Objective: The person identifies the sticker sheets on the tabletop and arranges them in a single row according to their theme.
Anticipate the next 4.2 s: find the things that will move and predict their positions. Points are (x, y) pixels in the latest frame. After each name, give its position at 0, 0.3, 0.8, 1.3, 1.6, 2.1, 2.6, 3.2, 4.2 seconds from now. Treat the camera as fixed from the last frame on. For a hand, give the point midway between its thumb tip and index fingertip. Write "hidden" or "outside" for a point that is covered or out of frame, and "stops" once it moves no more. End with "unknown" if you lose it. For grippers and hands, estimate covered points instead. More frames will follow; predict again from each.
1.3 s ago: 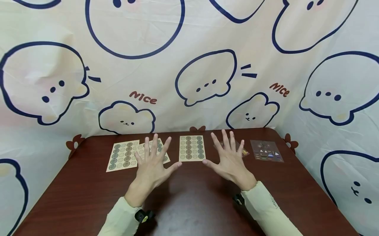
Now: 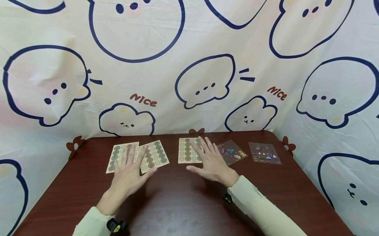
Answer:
left hand: (148, 156) (140, 158) (129, 160) (122, 163) (120, 164) (115, 163) (111, 161) (107, 158) (106, 161)

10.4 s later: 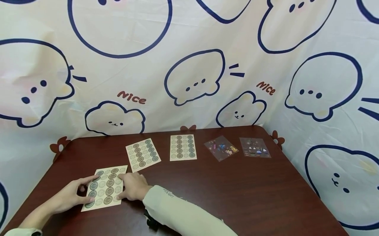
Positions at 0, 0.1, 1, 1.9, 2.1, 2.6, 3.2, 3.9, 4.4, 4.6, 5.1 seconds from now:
cream sheet of round stickers: (107, 187) (106, 187) (107, 188) (111, 188) (113, 188) (124, 191) (134, 193) (143, 194) stops
left hand: (93, 188) (93, 188) (93, 186) (97, 185) (100, 185) (109, 187) (120, 189) (129, 191) (132, 191) stops
right hand: (112, 187) (112, 187) (113, 185) (119, 185) (121, 184) (131, 187) (140, 189) (149, 189) (152, 190) stops

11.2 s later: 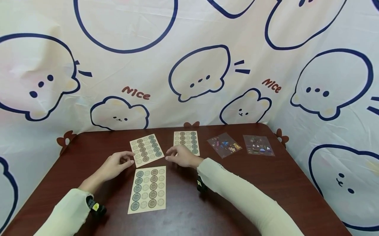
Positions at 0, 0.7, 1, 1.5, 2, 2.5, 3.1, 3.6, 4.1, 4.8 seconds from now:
right hand: (162, 156) (159, 151) (157, 148) (155, 150) (153, 152) stops

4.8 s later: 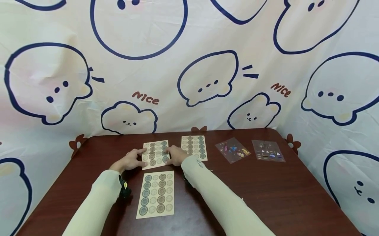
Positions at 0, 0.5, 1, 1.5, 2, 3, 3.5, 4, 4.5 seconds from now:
cream sheet of round stickers: (156, 154) (156, 154) (156, 154) (156, 153) (157, 153) (158, 153) (159, 153) (163, 152) (166, 153)
left hand: (143, 156) (143, 156) (144, 156) (143, 155) (144, 153) (144, 152) (146, 151) (149, 150) (152, 152)
right hand: (161, 157) (161, 157) (160, 157) (161, 154) (161, 151) (162, 152) (164, 151) (167, 150) (171, 150)

